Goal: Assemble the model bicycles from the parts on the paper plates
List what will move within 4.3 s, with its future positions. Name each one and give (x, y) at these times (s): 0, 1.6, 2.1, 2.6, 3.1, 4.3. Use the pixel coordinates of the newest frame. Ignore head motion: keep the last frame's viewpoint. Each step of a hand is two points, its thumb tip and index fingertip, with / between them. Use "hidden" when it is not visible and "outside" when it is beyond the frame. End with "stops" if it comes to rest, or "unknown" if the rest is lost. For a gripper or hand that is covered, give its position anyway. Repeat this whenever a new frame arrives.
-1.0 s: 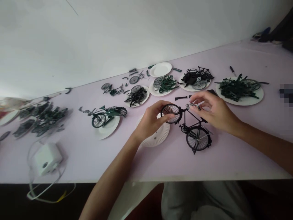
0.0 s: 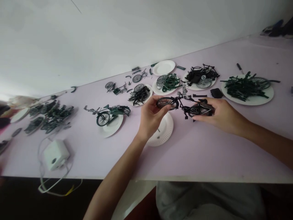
black plastic pump half: hidden (186, 96) (183, 107) (178, 124) (188, 127) (187, 128)
black plastic pump half with foot: (200, 96) (198, 95) (229, 92) (182, 133) (186, 132) (186, 129)
left hand: (174, 105)/(166, 101) (178, 97)/(177, 98) (137, 106)/(134, 111) (171, 127)/(175, 123) (180, 133)/(183, 128) (179, 135)/(186, 127)
right hand: (192, 117)/(191, 108) (204, 95)/(206, 97) (220, 96)/(214, 96) (191, 134)/(187, 136) (191, 132)/(195, 134) (189, 130)/(185, 129)

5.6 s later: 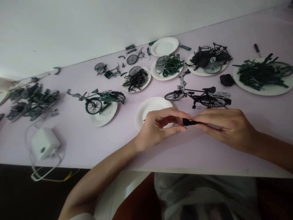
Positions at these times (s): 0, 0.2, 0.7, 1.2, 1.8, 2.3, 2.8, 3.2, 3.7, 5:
black plastic pump half: (190, 122) (190, 120) (190, 122) (191, 122) (194, 122) (195, 121) (197, 124) (196, 129) stops
black plastic pump half with foot: (190, 123) (189, 122) (189, 124) (190, 124) (194, 124) (195, 122) (197, 126) (196, 131) stops
left hand: (188, 133)/(192, 118) (188, 129)/(193, 117) (188, 130)/(194, 117) (188, 131)/(197, 118) (187, 126)/(192, 121) (185, 123)/(188, 120) (188, 127)/(186, 125) (190, 131)/(189, 128) (191, 132)/(186, 130) (151, 112)/(152, 112)
right hand: (197, 125)/(187, 123) (197, 125)/(187, 123) (196, 126)/(188, 126) (196, 128)/(192, 125) (193, 127)/(192, 127) (193, 124)/(190, 123) (191, 127)/(190, 125) (192, 131)/(189, 130) (193, 134)/(186, 127) (192, 131)/(191, 132)

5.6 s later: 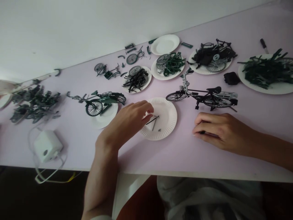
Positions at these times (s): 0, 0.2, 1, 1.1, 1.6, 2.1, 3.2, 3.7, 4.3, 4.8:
black plastic pump half: (202, 132) (203, 131) (201, 131) (202, 131) (198, 125) (198, 127) (201, 130) (202, 132) (202, 135) (207, 134)
black plastic pump half with foot: (202, 133) (203, 133) (201, 131) (202, 131) (198, 127) (198, 128) (201, 131) (202, 133) (202, 136) (207, 135)
silver plunger rod: (154, 124) (154, 124) (151, 126) (151, 126) (172, 117) (187, 127) (188, 129) (189, 129) (191, 133) (189, 130)
left hand: (151, 114)/(152, 115) (149, 118)/(149, 118) (155, 119)/(154, 122) (155, 118)/(154, 121) (165, 118)/(170, 120) (178, 129)/(181, 131) (180, 128)/(181, 129) (180, 126)/(180, 127) (182, 131)/(184, 134) (180, 128)/(182, 132)

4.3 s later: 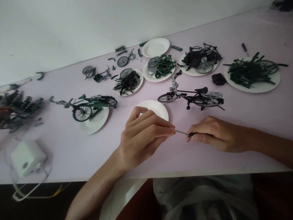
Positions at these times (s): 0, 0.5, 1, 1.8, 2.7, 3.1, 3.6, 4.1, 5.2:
black plastic pump half: (193, 134) (197, 132) (197, 131) (199, 130) (192, 129) (194, 130) (192, 132) (197, 129) (192, 123)
black plastic pump half with foot: (193, 134) (197, 134) (197, 133) (199, 131) (192, 131) (195, 131) (192, 133) (195, 130) (191, 124)
silver plunger rod: (181, 132) (180, 130) (187, 133) (183, 132) (186, 120) (189, 121) (191, 128) (195, 126) (192, 121)
thin black hose piece: (143, 123) (143, 123) (143, 123) (143, 123) (143, 123) (143, 123) (143, 123) (152, 120) (185, 128)
left hand: (173, 131)/(174, 134) (171, 128)/(172, 132) (179, 138)/(186, 138) (150, 135)/(153, 131) (157, 128)/(164, 126) (166, 116)/(170, 115) (146, 121)/(148, 119) (148, 121)/(152, 119) (184, 127)/(184, 128)
right hand: (191, 138)/(187, 144) (189, 139)/(184, 144) (187, 138)/(183, 143) (190, 137)/(188, 142) (189, 134)/(197, 136) (189, 130)/(187, 130) (188, 133)/(192, 135) (192, 133)/(190, 135) (187, 126)/(191, 127)

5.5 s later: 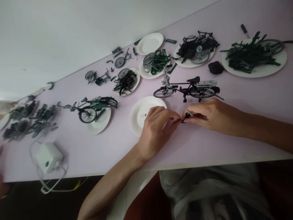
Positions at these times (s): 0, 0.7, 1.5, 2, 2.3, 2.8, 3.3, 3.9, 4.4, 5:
black plastic pump half: (189, 116) (191, 116) (189, 118) (190, 118) (190, 119) (189, 118) (193, 120) stops
black plastic pump half with foot: (188, 117) (190, 117) (188, 119) (190, 119) (190, 120) (188, 119) (193, 121) stops
silver plunger rod: (189, 113) (188, 114) (187, 117) (185, 118) (186, 119) (190, 116) (188, 120) (185, 120) stops
left hand: (180, 119)/(180, 120) (181, 120)/(181, 121) (181, 121)/(180, 121) (181, 123)/(180, 124) (180, 123)/(181, 123) (151, 117)/(150, 113) (146, 118)/(150, 120) (154, 122)/(156, 122) (149, 120)/(154, 121) (150, 120)/(154, 121)

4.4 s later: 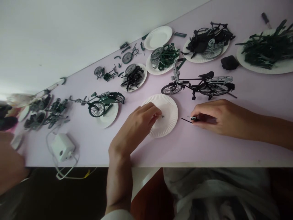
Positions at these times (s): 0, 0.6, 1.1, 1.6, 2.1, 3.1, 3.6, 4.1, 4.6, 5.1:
silver plunger rod: (194, 118) (194, 118) (193, 119) (193, 119) (193, 118) (196, 118) (199, 113) (198, 116) (202, 112) (202, 112)
tiny grey nozzle piece: (163, 116) (163, 116) (163, 116) (163, 116) hidden hidden (183, 121) (185, 122) stops
left hand: (156, 116)/(161, 118) (157, 117)/(160, 118) (157, 116)/(159, 115) (154, 115)/(157, 112) (163, 118)/(164, 119) (170, 119)/(177, 120) (182, 122)/(185, 122) (183, 123)/(176, 130) (183, 121)/(181, 125) (185, 123)/(183, 125)
right hand: (194, 121)/(196, 123) (193, 121)/(195, 123) (193, 122)/(196, 124) (193, 122)/(196, 123) (194, 122)/(196, 124) (194, 121)/(194, 125) (193, 122)/(186, 123) (191, 125)/(188, 126) (191, 123)/(189, 122) (193, 122)/(190, 122)

